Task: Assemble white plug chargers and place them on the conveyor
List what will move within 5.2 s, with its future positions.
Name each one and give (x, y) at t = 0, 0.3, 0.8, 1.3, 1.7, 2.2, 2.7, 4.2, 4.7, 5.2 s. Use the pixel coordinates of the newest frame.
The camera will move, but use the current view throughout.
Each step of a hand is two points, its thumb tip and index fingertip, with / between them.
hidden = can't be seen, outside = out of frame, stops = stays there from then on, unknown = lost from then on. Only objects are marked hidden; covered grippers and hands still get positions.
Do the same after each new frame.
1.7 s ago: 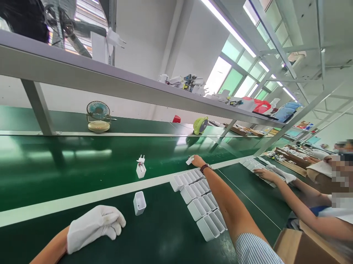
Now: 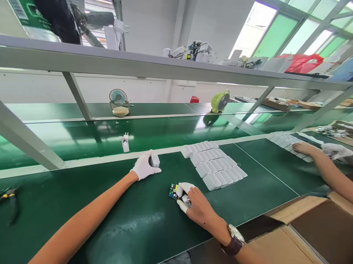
white charger shell: (155, 160) (149, 162) (131, 177) (134, 181) (132, 183) (132, 183) (132, 183) (126, 178) (128, 181) (135, 177)
circuit board with white plug cap: (178, 192) (168, 167) (141, 172) (136, 175) (134, 177) (133, 177) (133, 178) (124, 172) (121, 173) (128, 172)
left hand: (159, 168)/(153, 151) (153, 169)/(151, 156) (135, 185)/(134, 168) (138, 188)/(138, 170) (139, 190)/(139, 171) (138, 189)/(139, 172) (139, 189)/(140, 172) (136, 179)/(137, 173) (128, 173)/(131, 162) (134, 178)/(134, 170)
right hand: (181, 196)/(178, 183) (173, 172)/(170, 158) (150, 177)/(146, 165) (148, 183)/(142, 171) (147, 184)/(140, 173) (147, 185)/(139, 174) (146, 186)/(139, 173) (138, 184)/(129, 179) (140, 179)/(131, 175) (140, 182)/(136, 172)

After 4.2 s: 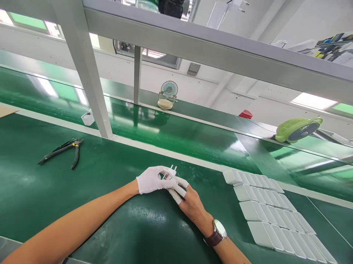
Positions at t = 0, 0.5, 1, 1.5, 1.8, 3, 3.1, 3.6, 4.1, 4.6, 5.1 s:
white charger shell: (166, 178) (169, 178) (184, 177) (182, 175) (187, 174) (207, 198) (207, 197) (188, 195) (174, 180) (138, 127) (136, 124)
circuit board with white plug cap: (170, 173) (168, 173) (176, 175) (175, 173) (180, 172) hidden hidden (183, 176) (168, 165) (134, 123) (126, 119)
left hand: (174, 183)/(173, 176) (168, 173)/(169, 161) (171, 180)/(171, 170) (169, 173)/(170, 169) (167, 172)/(170, 164) (175, 190)/(179, 170) (175, 190)/(180, 170) (173, 186)/(175, 169) (166, 172)/(165, 162) (137, 132)/(133, 127) (154, 139)/(153, 139)
right hand: (172, 189)/(166, 180) (177, 185)/(170, 176) (174, 187)/(174, 175) (174, 187)/(168, 179) (175, 186)/(169, 178) (186, 180)/(175, 180) (186, 180)/(175, 179) (179, 185)/(177, 175) (174, 188)/(177, 171) (170, 193)/(166, 182) (167, 193)/(165, 185)

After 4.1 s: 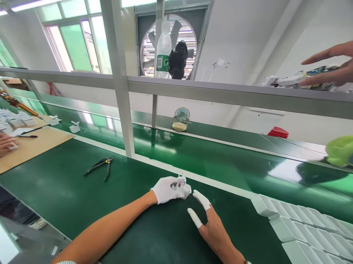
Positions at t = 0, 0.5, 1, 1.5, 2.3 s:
white charger shell: (185, 191) (156, 147) stops
circuit board with white plug cap: (181, 181) (152, 145) (146, 141) (146, 141) hidden
white charger shell: (261, 206) (261, 206) (261, 206) (246, 197) (182, 179)
left hand: (182, 192)/(180, 182) (155, 152)/(151, 148) (169, 159)/(168, 159) (245, 210)/(254, 202) (189, 185)/(191, 177)
right hand: (191, 209)/(193, 191) (188, 216)/(182, 203) (184, 214)/(181, 206) (181, 219)/(186, 211) (186, 214)/(185, 206)

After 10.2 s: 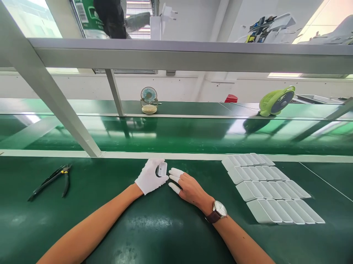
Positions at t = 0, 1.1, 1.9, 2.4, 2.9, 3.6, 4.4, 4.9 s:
left hand: (165, 175)/(164, 159) (80, 180)/(68, 172) (75, 173)/(74, 166) (164, 178)/(165, 166) (169, 174)/(168, 159) (166, 171)/(161, 156) (170, 176)/(169, 165) (243, 215)/(253, 208)

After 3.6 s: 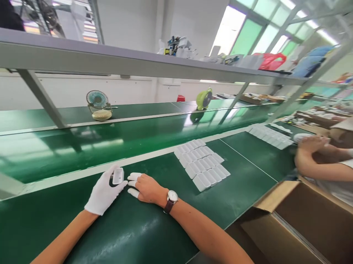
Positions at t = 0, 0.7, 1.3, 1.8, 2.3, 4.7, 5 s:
white charger shell: (199, 184) (199, 184) (199, 184) (204, 196) (198, 188) (201, 182) (201, 182)
left hand: (123, 178)/(117, 164) (126, 182)/(123, 171) (186, 191)/(193, 183) (208, 189)/(200, 195) (201, 172)/(194, 186) (100, 162)/(107, 168) (109, 165)/(111, 169)

